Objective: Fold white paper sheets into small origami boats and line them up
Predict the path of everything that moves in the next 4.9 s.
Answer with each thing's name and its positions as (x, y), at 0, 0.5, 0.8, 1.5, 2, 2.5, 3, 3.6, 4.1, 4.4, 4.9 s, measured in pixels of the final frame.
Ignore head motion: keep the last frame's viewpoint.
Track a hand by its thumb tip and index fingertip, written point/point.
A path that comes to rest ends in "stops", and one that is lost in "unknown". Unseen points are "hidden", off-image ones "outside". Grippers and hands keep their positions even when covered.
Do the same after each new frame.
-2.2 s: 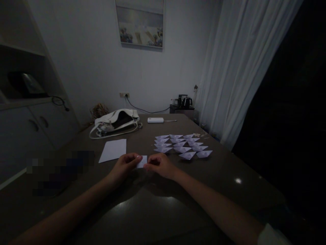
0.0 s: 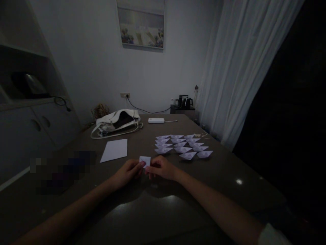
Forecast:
folded white paper boat: (145, 163) (145, 166) (144, 164) (145, 164) (145, 163) (146, 157) (146, 151) (146, 156) (147, 158) (146, 159) (146, 161)
left hand: (147, 163)/(143, 175) (146, 161)/(142, 176) (144, 166)/(142, 171) (143, 165)/(145, 166) (142, 163)/(143, 164) (138, 157)/(138, 156) (135, 154)/(136, 153) (142, 161)/(143, 158) (144, 162)/(146, 161) (144, 160)/(145, 162) (148, 166)/(148, 163)
right hand: (145, 170)/(146, 175) (144, 169)/(146, 174) (146, 165)/(147, 164) (147, 165)/(147, 164) (146, 162)/(147, 162) (152, 153)/(154, 153) (157, 147)/(159, 149) (153, 153)/(152, 153) (152, 155)/(151, 155) (151, 156)/(152, 155) (147, 162)/(148, 159)

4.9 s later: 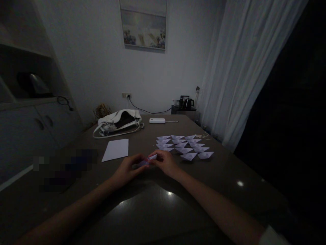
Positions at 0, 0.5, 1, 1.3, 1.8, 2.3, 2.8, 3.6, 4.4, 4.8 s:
left hand: (149, 166)/(149, 163) (148, 164)/(146, 162) (148, 162)/(145, 167) (149, 165)/(145, 168) (148, 165)/(144, 169) (147, 160)/(145, 167) (146, 159)/(144, 170) (148, 163)/(143, 169) (147, 164)/(145, 170) (148, 167)/(146, 170)
right hand: (148, 162)/(149, 158) (147, 164)/(148, 162) (148, 160)/(150, 162) (148, 161)/(150, 163) (148, 164)/(152, 167) (152, 154)/(152, 163) (156, 150)/(155, 163) (147, 168)/(148, 169) (146, 167)/(147, 168) (147, 166)/(149, 166)

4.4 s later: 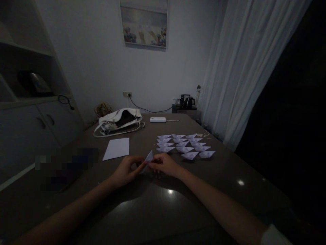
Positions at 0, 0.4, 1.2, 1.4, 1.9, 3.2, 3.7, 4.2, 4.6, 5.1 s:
folded white paper boat: (147, 161) (149, 161) (150, 160) (151, 157) (149, 161) (147, 164) (146, 164) (146, 166) stops
left hand: (148, 163)/(146, 169) (149, 166)/(147, 168) (148, 167)/(145, 163) (148, 161)/(147, 160) (148, 159)/(147, 161) (150, 164)/(148, 161) (150, 166)/(151, 160) (150, 168)/(151, 162) (151, 169)/(152, 162) (150, 168)/(145, 163)
right hand: (147, 166)/(148, 167) (148, 165)/(150, 165) (149, 162)/(148, 158) (151, 158)/(149, 155) (151, 160)/(152, 158) (149, 163)/(151, 158) (149, 164)/(147, 161) (149, 170)/(145, 162) (149, 169)/(146, 165) (149, 168)/(146, 167)

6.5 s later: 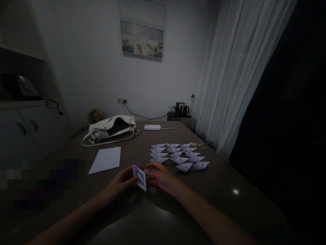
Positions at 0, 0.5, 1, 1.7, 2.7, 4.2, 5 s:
folded white paper boat: (140, 178) (140, 178) (141, 177) (143, 178) (143, 174) (141, 171) (141, 171)
left hand: (143, 177)/(144, 172) (143, 178)/(145, 172) (141, 176)/(144, 169) (143, 176)/(144, 171) (142, 178)/(139, 169) (139, 171)/(142, 168) (139, 172)/(140, 167)
right hand: (144, 170)/(147, 168) (143, 174)/(144, 169) (142, 173)/(141, 167) (142, 175)/(144, 167) (142, 172)/(146, 163) stops

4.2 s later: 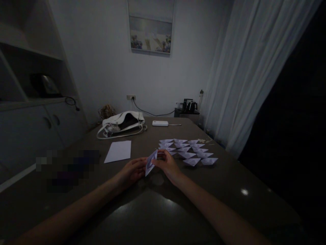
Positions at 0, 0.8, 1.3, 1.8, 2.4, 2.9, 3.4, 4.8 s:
right hand: (152, 161)/(157, 153) (152, 161)/(156, 154) (152, 160)/(155, 155) (151, 162)/(152, 157) stops

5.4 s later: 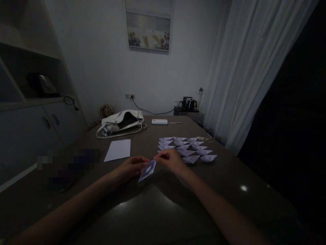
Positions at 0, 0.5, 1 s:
folded white paper boat: (148, 170) (156, 162) (160, 165)
right hand: (155, 158)/(154, 160) (164, 155)/(166, 158) (179, 139)/(178, 143)

